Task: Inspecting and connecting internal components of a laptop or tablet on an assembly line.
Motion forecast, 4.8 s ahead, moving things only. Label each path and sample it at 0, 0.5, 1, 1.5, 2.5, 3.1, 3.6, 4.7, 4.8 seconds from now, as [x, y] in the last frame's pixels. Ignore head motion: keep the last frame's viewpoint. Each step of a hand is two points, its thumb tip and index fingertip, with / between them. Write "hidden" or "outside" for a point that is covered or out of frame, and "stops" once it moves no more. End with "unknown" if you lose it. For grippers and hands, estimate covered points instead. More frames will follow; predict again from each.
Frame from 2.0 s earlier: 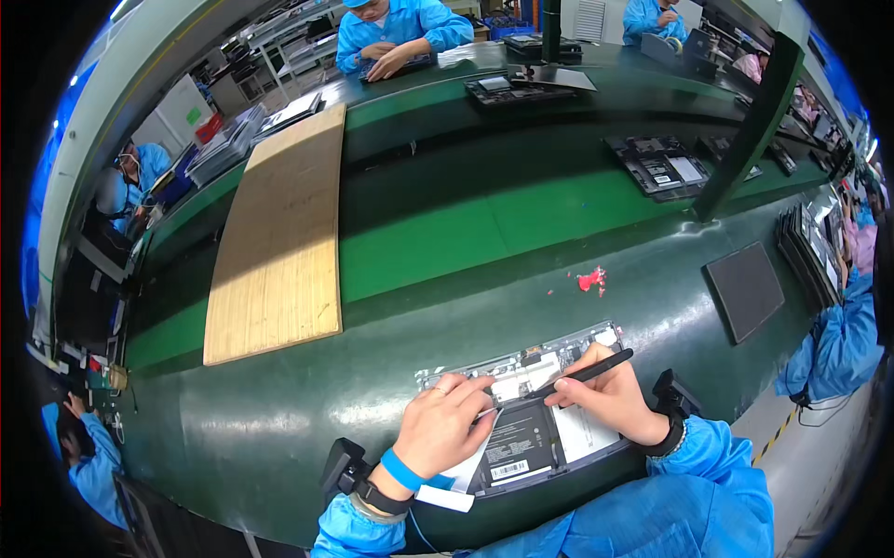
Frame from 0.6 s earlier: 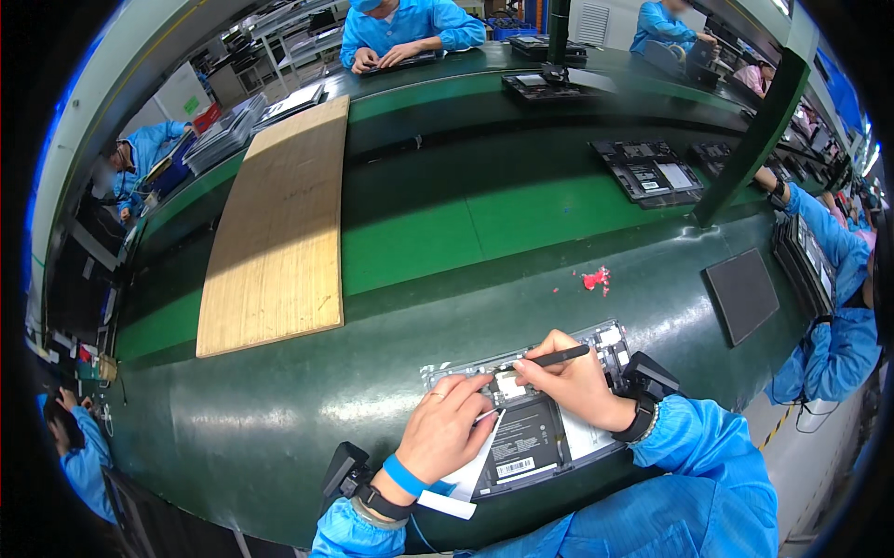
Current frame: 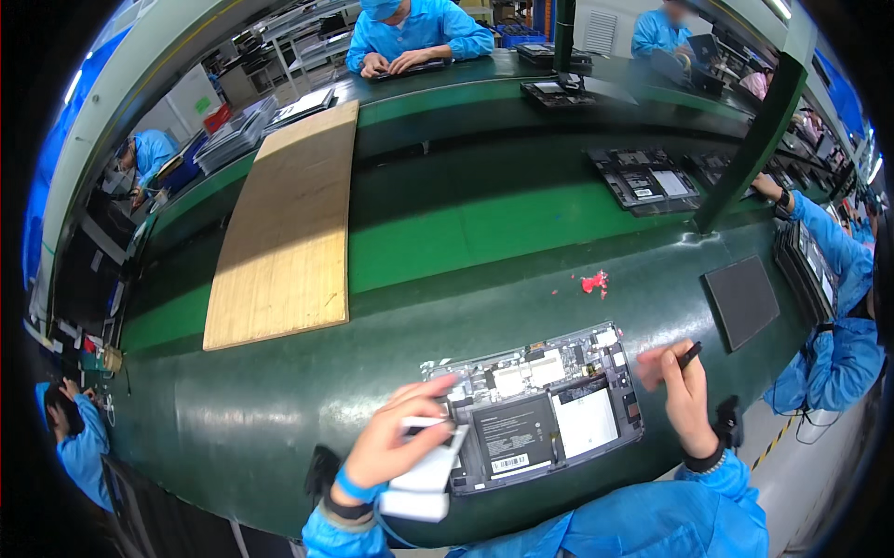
opened tablet chassis: [534, 410] [432, 310] [352, 197] stops
opened tablet chassis: [645, 180] [645, 180] [645, 180] [617, 183] [583, 189] [545, 400] stops
black tweezers: [684, 357] hidden hidden hidden [642, 179] [641, 261] [619, 395] [602, 400] [604, 404]
white backing sheet with black tape strips: [423, 474] [369, 454] [402, 381] [536, 258] [531, 240] [475, 527] [524, 466] [518, 473] [518, 473]
left hand: [447, 433]/[446, 425] [349, 414]/[352, 409] [391, 350]/[390, 336] [540, 216]/[537, 216] [533, 193]/[533, 193] [466, 499]/[467, 499] [546, 426]/[541, 412] [546, 435]/[541, 429] [547, 435]/[542, 428]
right hand: [668, 353]/[658, 365] [537, 297]/[519, 293] [527, 159]/[525, 151] [669, 181]/[667, 184] [638, 189]/[637, 194] [667, 382]/[664, 381] [602, 409]/[597, 392] [584, 417]/[576, 403] [586, 421]/[579, 408]

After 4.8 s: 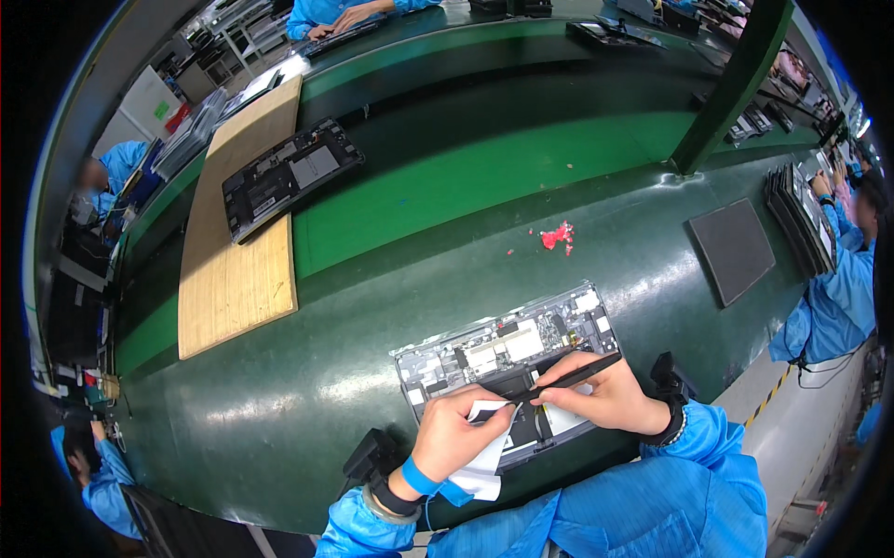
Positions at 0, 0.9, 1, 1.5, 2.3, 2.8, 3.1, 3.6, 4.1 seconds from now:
black tweezers: [570, 377] [575, 379] [598, 363] [576, 353] [615, 348] [599, 363] [592, 365] [618, 351] [602, 267]
white backing sheet with black tape strips: [482, 453] [480, 449] [480, 449] [482, 460] [488, 461] [500, 441] [502, 440] [504, 437] [510, 419]
left hand: [510, 411]/[506, 403] [509, 403]/[505, 397] [510, 403]/[503, 396] [514, 411]/[513, 401] [525, 403]/[524, 395] [533, 400]/[528, 394] unknown
right hand: [550, 397]/[542, 381] [548, 399]/[543, 380] [569, 382]/[566, 365] [552, 361]/[562, 356] [598, 353]/[602, 336] [579, 382]/[575, 362] [573, 385]/[566, 365] [597, 365]/[594, 344] [590, 284]/[585, 278]

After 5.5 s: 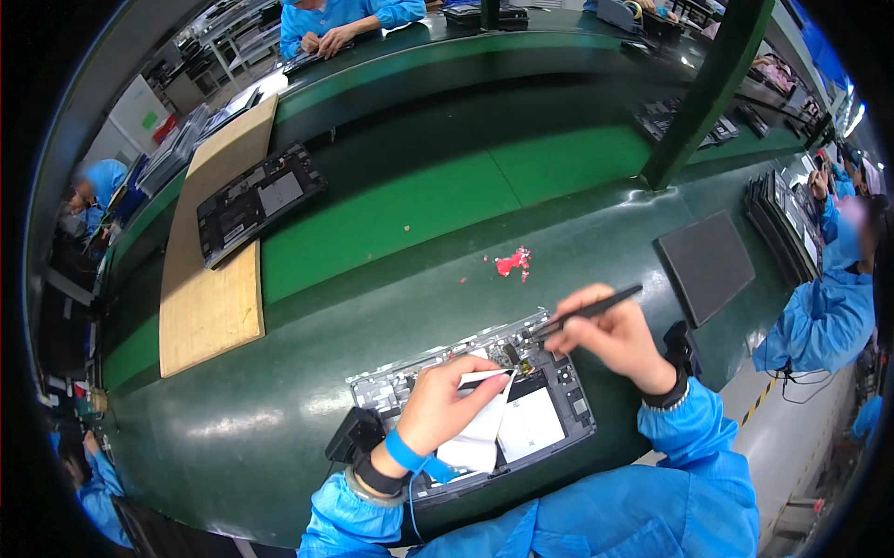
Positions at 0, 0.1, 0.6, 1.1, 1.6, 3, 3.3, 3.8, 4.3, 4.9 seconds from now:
black tweezers: [590, 310] [573, 349] [531, 380] [518, 393] [509, 381] [476, 375] [476, 376] [512, 337] [506, 327] [576, 243]
white backing sheet with black tape strips: [476, 430] [469, 442] [440, 465] [432, 469] [397, 475] [403, 485] [402, 485] [398, 485] [376, 459] [375, 453]
left hand: [504, 386]/[500, 378] [493, 398]/[492, 381] [467, 427]/[463, 416] [449, 430]/[451, 421] [425, 419]/[423, 411] [422, 430]/[417, 422] [420, 428]/[416, 419] [425, 425]/[420, 419] [369, 419]/[374, 415] [368, 414]/[371, 413]
right hand: [569, 325]/[560, 307] [555, 367]/[545, 346] [509, 405]/[499, 390] [498, 414]/[486, 402] [484, 392]/[494, 380] [454, 383]/[466, 376] [450, 381]/[462, 374] [490, 348]/[495, 333] [484, 341]/[490, 334] [563, 241]/[566, 240]

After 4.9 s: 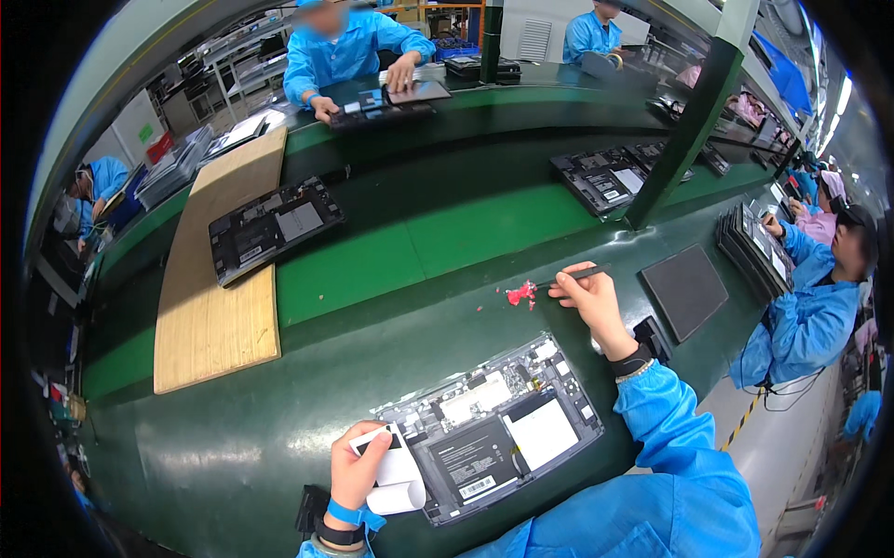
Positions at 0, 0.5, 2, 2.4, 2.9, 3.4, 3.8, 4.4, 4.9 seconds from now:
opened tablet chassis: [489, 428] [489, 428] [336, 294] [241, 189] stops
opened tablet chassis: [601, 181] [601, 181] [601, 181] [601, 181] [583, 185] [551, 188] [481, 184] [484, 417] [476, 423]
black tweezers: [571, 276] [629, 321] hidden [373, 263] [607, 201] [610, 246] [610, 289] [601, 391] [566, 386]
white backing sheet with black tape strips: [395, 473] [402, 525] [298, 453] [337, 452] [413, 362] [407, 286] [423, 245] [424, 548] [469, 478]
left hand: [389, 434]/[391, 434] [391, 499]/[394, 499] [274, 432]/[277, 418] [328, 421]/[326, 418] [426, 334]/[424, 325] [405, 249]/[408, 244] [419, 212]/[420, 209] [418, 530]/[421, 533] [469, 449]/[468, 436]
right hand: [560, 275]/[562, 274] [618, 321]/[618, 316] [424, 281]/[419, 288] [363, 276]/[359, 279] [599, 207]/[607, 197] [603, 187]/[610, 188] [538, 181]/[546, 189] [589, 395]/[585, 383] [542, 401]/[541, 406]

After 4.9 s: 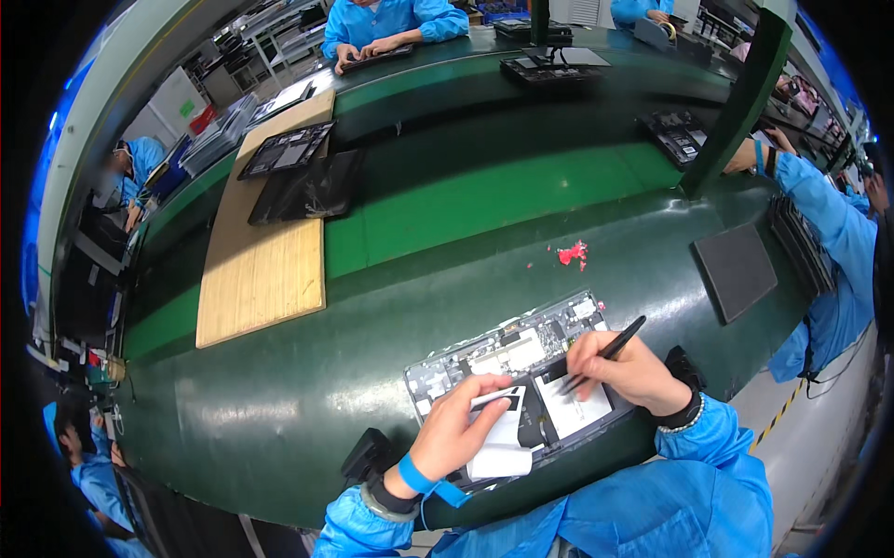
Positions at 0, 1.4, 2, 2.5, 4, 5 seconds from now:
black tweezers: [608, 350] [580, 350] [577, 351] [618, 358] [580, 398] [596, 357]
white backing sheet with black tape strips: [500, 438] [483, 461] [485, 462] [522, 424] [523, 434] [519, 438]
left hand: [504, 408]/[505, 394] [514, 418]/[511, 410] [519, 415]/[518, 406] [518, 395]/[517, 380] [513, 397]/[514, 381] [516, 399]/[516, 394]
right hand: [583, 364]/[581, 369] [554, 360]/[563, 354] [553, 361]/[562, 355] [584, 368]/[576, 336] [544, 390]/[548, 375] [569, 370]/[558, 339]

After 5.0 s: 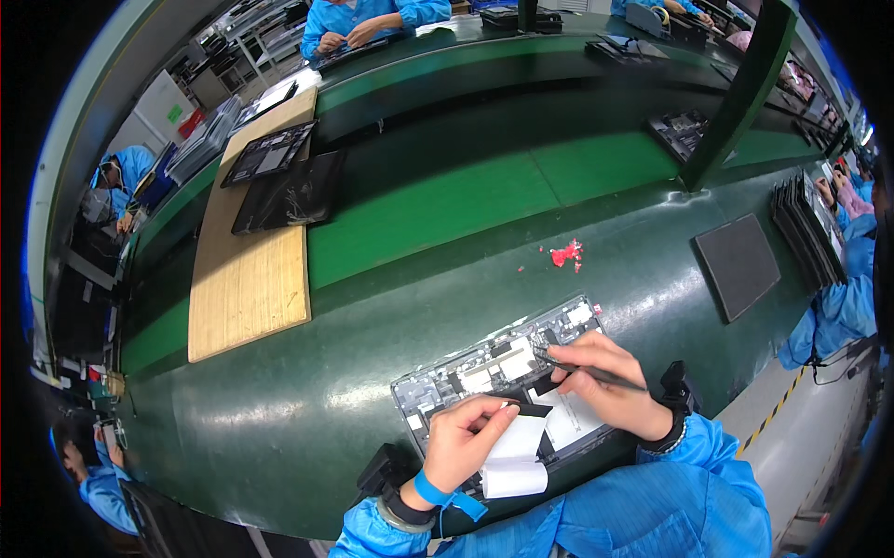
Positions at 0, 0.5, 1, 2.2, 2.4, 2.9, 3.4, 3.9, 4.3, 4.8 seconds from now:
black tweezers: [594, 372] [577, 373] [602, 362] [582, 273] [580, 272] [612, 257] [588, 347] [583, 347] [618, 347] [573, 371]
white backing sheet with black tape strips: [514, 453] [515, 457] [523, 452] [552, 424] [552, 423] [562, 404] [537, 426] [531, 431] [526, 480] [461, 452]
left hand: [511, 413]/[510, 408] [513, 413]/[512, 403] [517, 411]/[514, 403] [559, 378]/[552, 373] [561, 377]/[554, 372] [554, 363]/[545, 357] [526, 385]/[517, 384] [524, 387]/[520, 384] [529, 440]/[529, 436] [463, 412]/[454, 408]
right hand: [565, 386]/[553, 355] [551, 397]/[542, 377] [575, 381]/[566, 368] [574, 299]/[571, 295] [572, 299]/[570, 295] [586, 280]/[578, 272] [562, 367]/[554, 348] [562, 366]/[553, 351] [598, 359]/[595, 341] [545, 391]/[551, 377]

